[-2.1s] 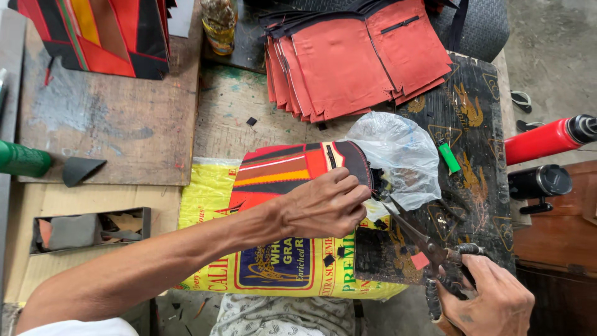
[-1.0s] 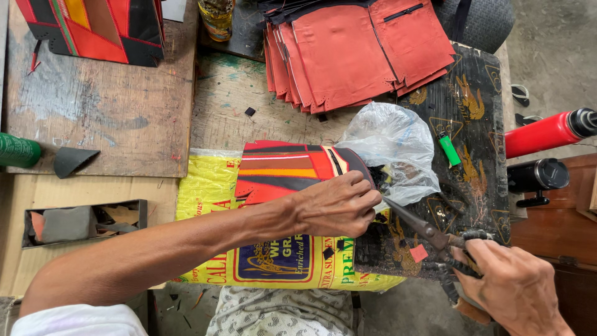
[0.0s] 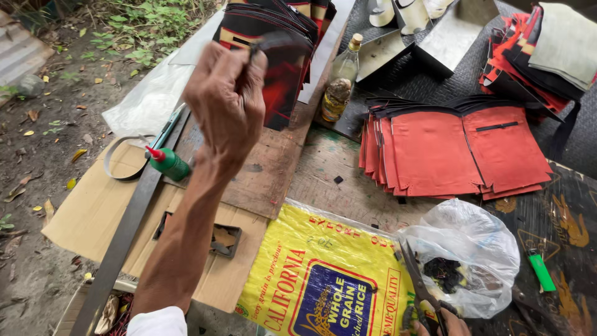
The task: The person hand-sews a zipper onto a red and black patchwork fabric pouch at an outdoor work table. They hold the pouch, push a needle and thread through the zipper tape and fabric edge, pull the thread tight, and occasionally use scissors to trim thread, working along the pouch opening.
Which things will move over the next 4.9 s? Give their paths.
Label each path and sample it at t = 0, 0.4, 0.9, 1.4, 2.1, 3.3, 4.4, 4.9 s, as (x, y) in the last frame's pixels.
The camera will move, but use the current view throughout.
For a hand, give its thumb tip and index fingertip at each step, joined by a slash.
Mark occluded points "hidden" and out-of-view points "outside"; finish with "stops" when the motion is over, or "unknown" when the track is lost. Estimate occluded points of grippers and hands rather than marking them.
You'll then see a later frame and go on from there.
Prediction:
large black scissors: (423, 297) (424, 282) (443, 208) (462, 246) outside stops
red and black patchwork pouch: (275, 79) (247, 111) (247, 121) stops
red and black patchwork pouch: (466, 147) (466, 147) (467, 150) (432, 154) (372, 267) (360, 267) (368, 264) (357, 292)
left hand: (257, 63)/(253, 72) (303, 127)/(301, 119) (397, 135)/(382, 140) (369, 108)/(360, 99) (391, 227)/(400, 203) (391, 230)/(399, 215) (340, 212)/(342, 207) (363, 238)/(362, 234)
right hand: (414, 317)/(437, 303) (411, 312)/(422, 298) (422, 223)/(426, 220) (435, 265)/(449, 255) (409, 270)/(435, 240) (400, 236)/(406, 222) (431, 291)/(443, 284) outside

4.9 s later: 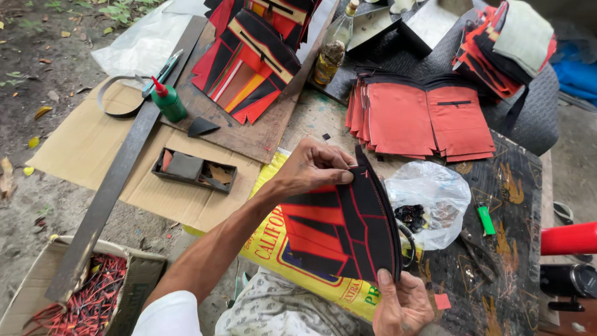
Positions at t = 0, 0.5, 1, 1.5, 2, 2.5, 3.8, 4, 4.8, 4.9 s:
large black scissors: (405, 241) (405, 241) (392, 213) (406, 266) (379, 276) (382, 279) (414, 279) (430, 275) (435, 259) (435, 259)
red and black patchwork pouch: (340, 224) (327, 216) (301, 170) (297, 187) (298, 195) (301, 196) (297, 194) (302, 218) (293, 212) (292, 212)
left hand: (348, 179)/(347, 176) (354, 170)/(355, 150) (341, 185)/(365, 185) (331, 206)/(352, 209) (338, 223)/(352, 226) (340, 225)/(357, 232) (339, 221)/(360, 221) (348, 218)/(373, 215) (328, 235)/(348, 215) (329, 236)/(347, 217)
right hand: (384, 277)/(395, 276) (346, 267)/(356, 266) (381, 269)/(396, 252) (376, 328)/(379, 330) (364, 319)/(369, 314) (371, 318)/(374, 324) (396, 312)/(415, 317) (406, 302)/(444, 306) (382, 258)/(375, 241) (388, 250)/(382, 238)

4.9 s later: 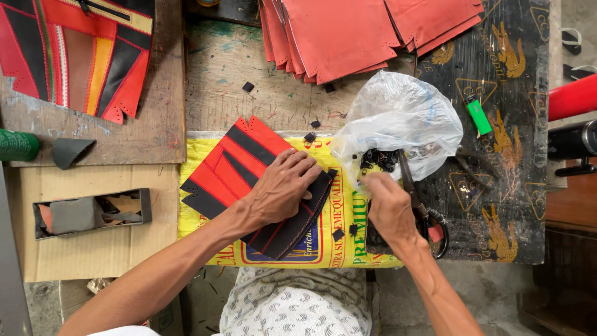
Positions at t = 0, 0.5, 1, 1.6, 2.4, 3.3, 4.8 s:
red and black patchwork pouch: (258, 187) (260, 190) (259, 191) (261, 194) (268, 203) (265, 203) (302, 180)
small black zipper slider: hidden hidden hidden (370, 166) (336, 162) (331, 157) (310, 104)
left hand: (308, 195)/(320, 168) (307, 196)/(326, 161) (306, 187)/(317, 161) (330, 170)/(314, 166) (328, 171)/(324, 175) (324, 166)/(323, 167) (304, 116)/(305, 118)
right hand: (374, 187)/(364, 178) (367, 161)/(359, 154) (368, 166)/(364, 159) (383, 168)/(382, 160) (348, 158)/(342, 153) (341, 160)/(336, 148) (342, 116)/(337, 106)

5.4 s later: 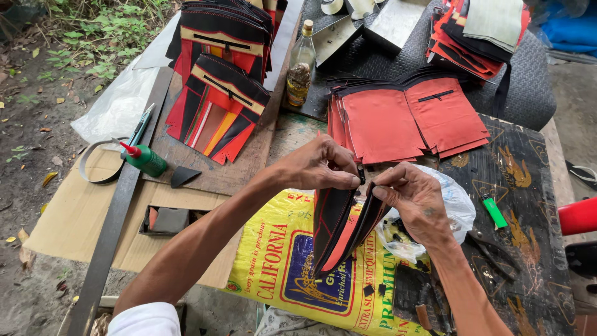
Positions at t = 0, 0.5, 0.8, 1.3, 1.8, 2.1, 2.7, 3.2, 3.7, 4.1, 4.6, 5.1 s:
red and black patchwork pouch: (343, 224) (341, 228) (341, 228) (339, 228) (338, 227) (338, 226) (338, 226) (342, 219) (341, 216) (344, 217) (345, 212) (349, 213)
small black zipper slider: (361, 175) (363, 181) (364, 183) (365, 191) (364, 192) (364, 192) (365, 191) (371, 180) (369, 178) (374, 179) (379, 186) (386, 182)
left hand: (356, 184)/(352, 185) (354, 192)/(349, 193) (354, 193)/(350, 194) (359, 196)/(359, 194) (358, 195)/(359, 193) (358, 194)/(360, 193) (360, 193)/(362, 190) (368, 184)/(368, 183) (363, 179)/(365, 182) (366, 175)/(365, 180) (374, 172)/(372, 178) (379, 173)/(375, 180)
right hand: (376, 192)/(380, 185) (371, 203)/(385, 179) (371, 203)/(385, 181) (372, 203)/(373, 186) (372, 200)/(371, 184) (373, 199)/(371, 185) (373, 199)/(372, 188) (376, 182)/(375, 180) (374, 181)/(377, 180) (393, 184)/(402, 171) (375, 199)/(386, 174) (393, 185)/(394, 179)

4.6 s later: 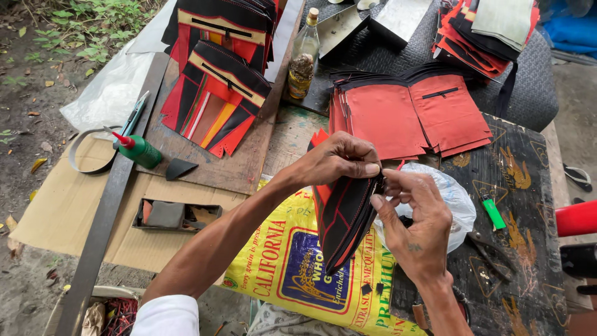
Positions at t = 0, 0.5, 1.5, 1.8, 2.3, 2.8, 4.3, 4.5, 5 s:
red and black patchwork pouch: (345, 210) (349, 211) (348, 167) (350, 168) (350, 210) (345, 221) (349, 239) (348, 239) (332, 225)
small black zipper slider: (381, 185) (388, 181) (354, 207) hidden hidden hidden (375, 196) (373, 195) (332, 148)
left hand: (376, 171)/(374, 176) (381, 172)/(377, 178) (360, 105)/(360, 112) (364, 106)/(363, 115) (371, 150)/(355, 162) (358, 201)/(359, 190) (372, 203)/(363, 202) (368, 202)/(369, 199) (321, 150)/(324, 151)
right hand: (376, 198)/(389, 173) (395, 184)/(397, 178) (361, 203)/(361, 202) (363, 222)/(361, 215) (353, 286)/(352, 276) (366, 239)/(371, 234) (381, 201)/(377, 196) (380, 197)/(377, 191) (404, 211)/(389, 173)

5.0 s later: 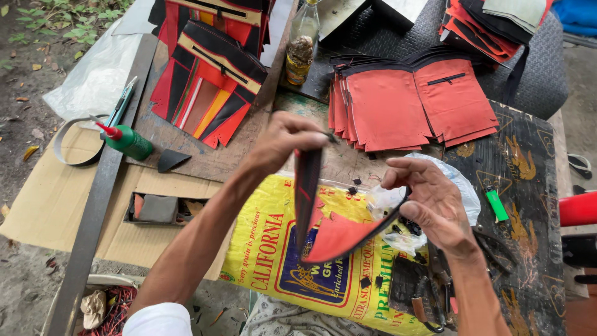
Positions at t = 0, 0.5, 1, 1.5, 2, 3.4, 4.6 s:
red and black patchwork pouch: (331, 219) (321, 212) (339, 229) (336, 231) (338, 242) (338, 244) (347, 240)
small black zipper slider: (331, 138) (281, 119) (356, 169) (353, 172) (363, 182) (367, 195) (384, 197)
left hand: (320, 141)/(323, 141) (272, 121)/(279, 124) (344, 168)/(347, 171) (347, 178)/(346, 183) (357, 192)/(359, 192) (360, 194)/(365, 194) (378, 180)/(377, 190)
right hand: (406, 207)/(391, 166) (386, 191)/(391, 178) (379, 184)/(375, 175) (379, 190)/(377, 179) (377, 207)/(386, 179) (375, 203)/(377, 189) (383, 213)/(390, 193)

